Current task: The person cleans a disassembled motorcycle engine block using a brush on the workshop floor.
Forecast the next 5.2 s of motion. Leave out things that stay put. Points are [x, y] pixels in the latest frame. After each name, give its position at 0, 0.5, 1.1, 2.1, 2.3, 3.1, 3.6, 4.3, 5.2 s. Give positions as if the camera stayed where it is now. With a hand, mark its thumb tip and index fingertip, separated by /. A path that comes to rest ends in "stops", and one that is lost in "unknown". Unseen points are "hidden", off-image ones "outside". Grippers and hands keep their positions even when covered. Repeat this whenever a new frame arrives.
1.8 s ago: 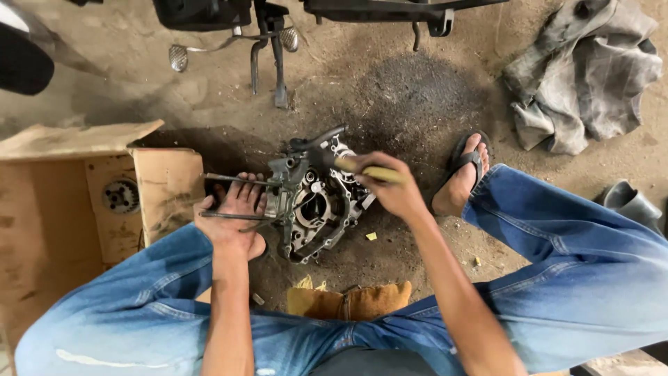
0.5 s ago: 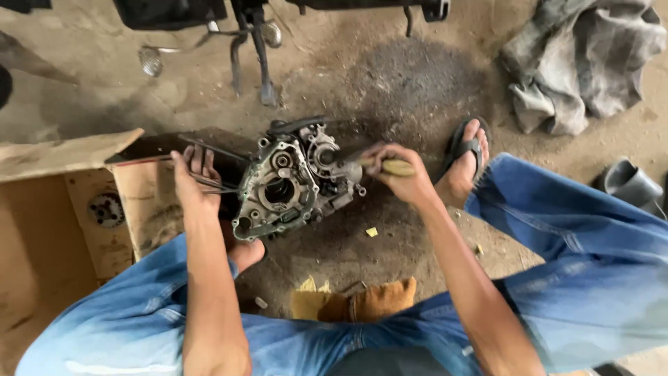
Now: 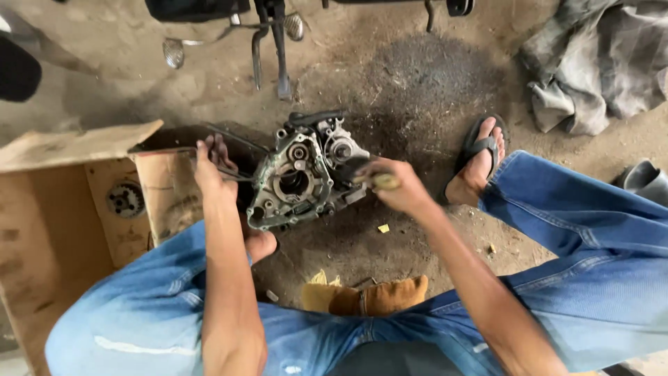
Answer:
grey metal engine block: [305, 175] [308, 182] [310, 177] [304, 176] [304, 175] [299, 177] [298, 178] [297, 174] [293, 167]
wooden-handled paintbrush: [369, 176] [381, 159] [358, 127] [339, 118] [346, 117] [335, 156] [347, 152] [339, 185] [341, 138]
left hand: [198, 142]/[210, 139] [205, 159]/[213, 156] [241, 172]/[207, 189] [234, 172]/[201, 189] [234, 172]/[203, 188] [231, 173]/[200, 189] [230, 172]/[196, 188] [229, 169]/[197, 183] [232, 143]/[201, 149]
right hand: [374, 186]/[368, 181] [379, 171]/[375, 161] [356, 140]/[354, 134] [336, 121]/[331, 112] [346, 122]/[339, 114] [329, 165]/[327, 154] [344, 155]/[345, 153] [337, 191]/[335, 182] [336, 145]/[339, 140]

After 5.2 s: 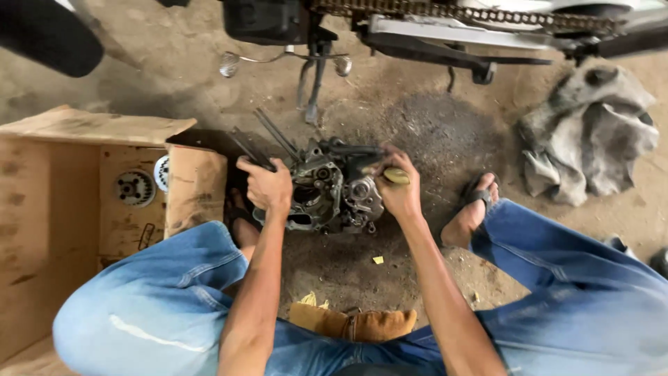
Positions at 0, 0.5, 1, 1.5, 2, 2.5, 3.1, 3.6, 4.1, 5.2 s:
wooden-handled paintbrush: [380, 171] [424, 196] [394, 180] [381, 178] [394, 166] [370, 159] [374, 156] [396, 208] [373, 261] [379, 254]
right hand: [374, 177]/[379, 173] [420, 201]/[426, 197] [398, 173]/[404, 170] [377, 172]/[379, 163] [383, 172]/[379, 163] [360, 164]/[355, 158] [365, 157]/[364, 147] [391, 211]/[388, 206] [372, 255]/[368, 250] [380, 253]/[376, 243]

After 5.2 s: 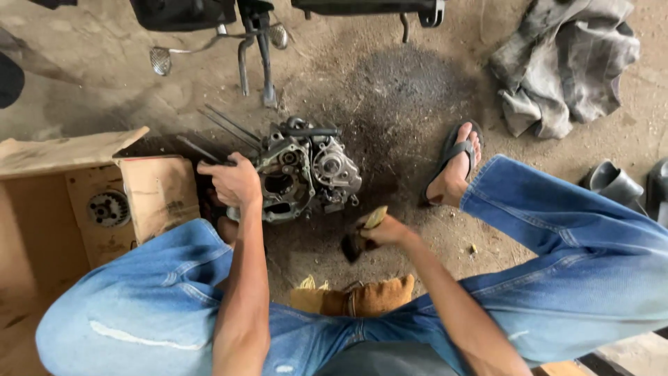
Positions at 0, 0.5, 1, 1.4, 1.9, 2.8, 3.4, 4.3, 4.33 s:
wooden-handled paintbrush: [364, 230] [368, 193] [379, 182] [374, 210] [365, 204] [360, 206] [374, 176] [375, 192] [375, 184]
left hand: [231, 155]/[200, 161] [229, 156]/[199, 161] [229, 156]/[200, 165] [228, 154]/[199, 161] [223, 147]/[195, 155] [255, 193]/[227, 188] [240, 185]/[232, 184] stops
right hand: [365, 229]/[360, 220] [376, 183]/[371, 180] [376, 177]/[373, 170] [362, 205]/[360, 201] [370, 202]/[369, 195] [356, 203]/[354, 196] [375, 177]/[375, 174] [369, 189]/[366, 186] [373, 184]/[370, 179]

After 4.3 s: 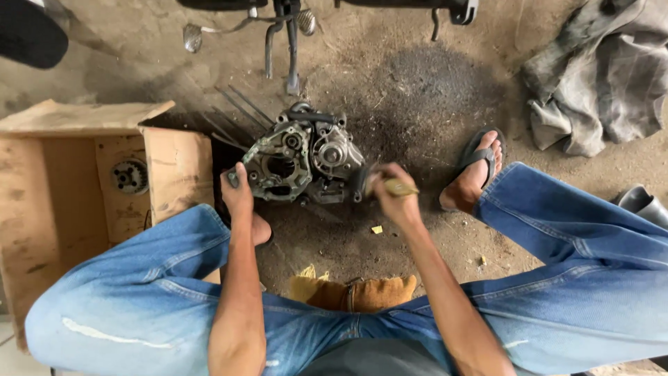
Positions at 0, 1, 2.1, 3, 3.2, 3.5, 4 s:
grey metal engine block: [295, 161] [296, 160] [301, 153] [310, 149] [315, 153] [320, 168] [321, 165]
wooden-handled paintbrush: [378, 184] [362, 194] [373, 210] [372, 200] [394, 184] [402, 172] [415, 176]
left hand: [240, 166]/[235, 170] [248, 160]/[237, 164] [257, 143]/[237, 152] [243, 134]/[249, 142] [246, 138]/[238, 141] [251, 126]/[234, 135] [267, 137]/[245, 135]
right hand: [375, 183]/[373, 178] [368, 180]/[364, 173] [376, 200]/[373, 193] [359, 194]/[377, 181] [378, 173]/[386, 170] [385, 158]/[396, 160] [410, 154]/[414, 167]

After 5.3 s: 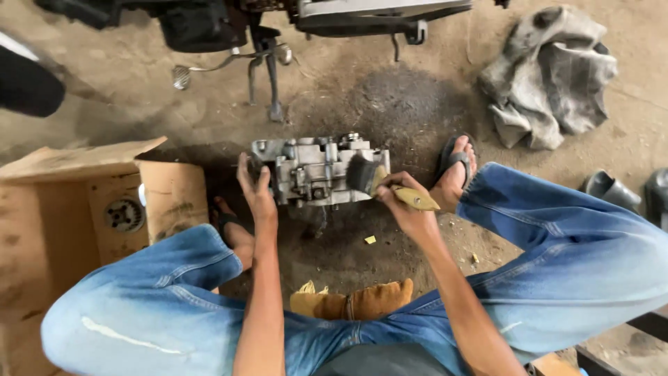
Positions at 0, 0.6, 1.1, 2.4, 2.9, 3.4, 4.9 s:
wooden-handled paintbrush: [384, 185] [366, 180] [359, 176] [400, 178] [404, 222] [382, 185] [381, 164]
left hand: [265, 169]/[244, 155] [288, 172]/[257, 154] [309, 193]/[249, 157] [281, 181]/[271, 170] [293, 180]/[272, 171] [297, 180]/[273, 172] [291, 179]/[268, 177]
right hand: [382, 189]/[382, 184] [358, 187]/[359, 177] [356, 179]/[356, 173] [396, 183]/[397, 174] [389, 219]/[400, 211] [384, 218]/[381, 179] [372, 195]/[390, 178]

